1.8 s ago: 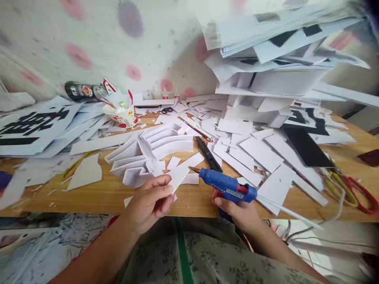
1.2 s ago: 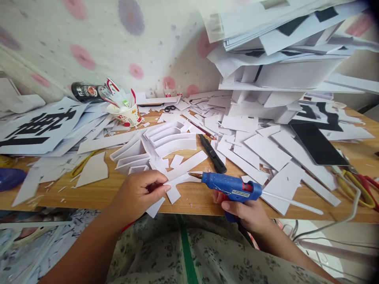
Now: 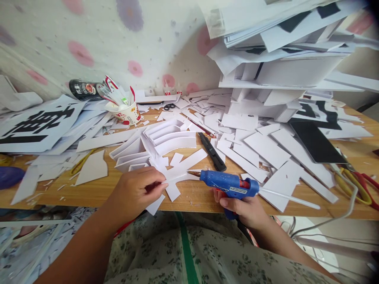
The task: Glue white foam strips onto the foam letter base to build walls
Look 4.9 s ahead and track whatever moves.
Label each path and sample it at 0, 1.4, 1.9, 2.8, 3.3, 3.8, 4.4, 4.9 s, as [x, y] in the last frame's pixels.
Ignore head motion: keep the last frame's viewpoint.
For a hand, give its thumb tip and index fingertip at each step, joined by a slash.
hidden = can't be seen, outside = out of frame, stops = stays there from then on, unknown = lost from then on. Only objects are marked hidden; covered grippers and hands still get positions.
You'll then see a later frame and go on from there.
blue hot glue gun: [229, 185] [216, 199] [213, 199] [218, 196] [220, 196] [230, 191] [236, 193] [237, 194]
short white foam strip: [175, 179] [166, 180] [168, 182] [168, 180] [169, 179] [150, 169] [152, 151] [155, 153]
right hand: [219, 199]/[222, 204] [207, 207]/[221, 216] [206, 207]/[215, 214] [212, 203]/[214, 211] [214, 204]/[215, 210] [217, 195]/[216, 202] [220, 201]/[217, 202] [220, 201]/[218, 198]

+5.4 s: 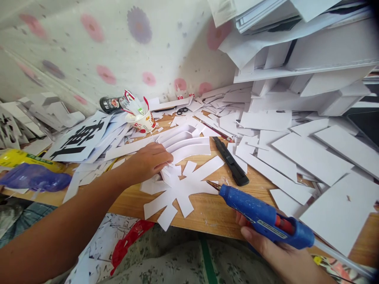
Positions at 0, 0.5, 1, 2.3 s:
left hand: [168, 161]/[170, 164] [167, 161]/[170, 163] [168, 159]/[170, 161] [166, 155]/[164, 158]

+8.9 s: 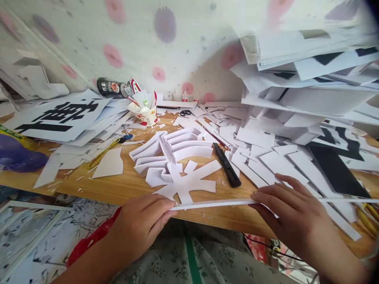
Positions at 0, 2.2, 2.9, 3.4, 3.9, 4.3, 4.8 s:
long white foam strip: [266, 201] [222, 175] [221, 176] [223, 176] [235, 182] [234, 181] [233, 185]
black utility knife: [226, 166] [226, 166] [226, 166] [226, 166] [226, 166] [229, 164] [232, 129]
left hand: [171, 211]/[174, 209] [159, 168]/[165, 162] [159, 168]/[167, 160] [160, 167]/[171, 159] [159, 167]/[171, 160] stops

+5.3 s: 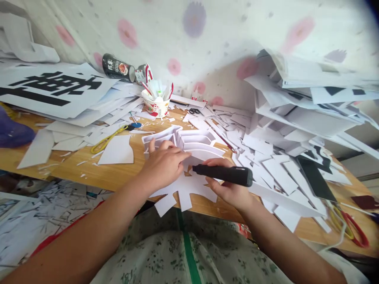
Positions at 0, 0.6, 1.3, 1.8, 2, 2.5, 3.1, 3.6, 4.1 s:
long white foam strip: [256, 189] [247, 185] [245, 184] [244, 184] [244, 184] [251, 186] [260, 186] [256, 172] [275, 183]
black utility knife: [224, 174] [207, 172] [202, 177] [197, 181] [197, 177] [202, 168] [211, 165] [237, 164] [261, 178]
left hand: [178, 161]/[191, 157] [179, 162]/[191, 155] [179, 162]/[191, 157] [180, 163]/[191, 159] [181, 162]/[191, 157] [181, 162]/[192, 157] [178, 162]/[192, 157] [177, 161]/[191, 157] [201, 159]/[199, 148]
right hand: [207, 178]/[207, 166] [199, 177]/[196, 165] [198, 183]/[190, 172] [197, 181]/[185, 175] [198, 180]/[186, 173] [201, 176]/[191, 165] [205, 172]/[195, 161] [242, 166]/[234, 161] [261, 180]/[259, 184]

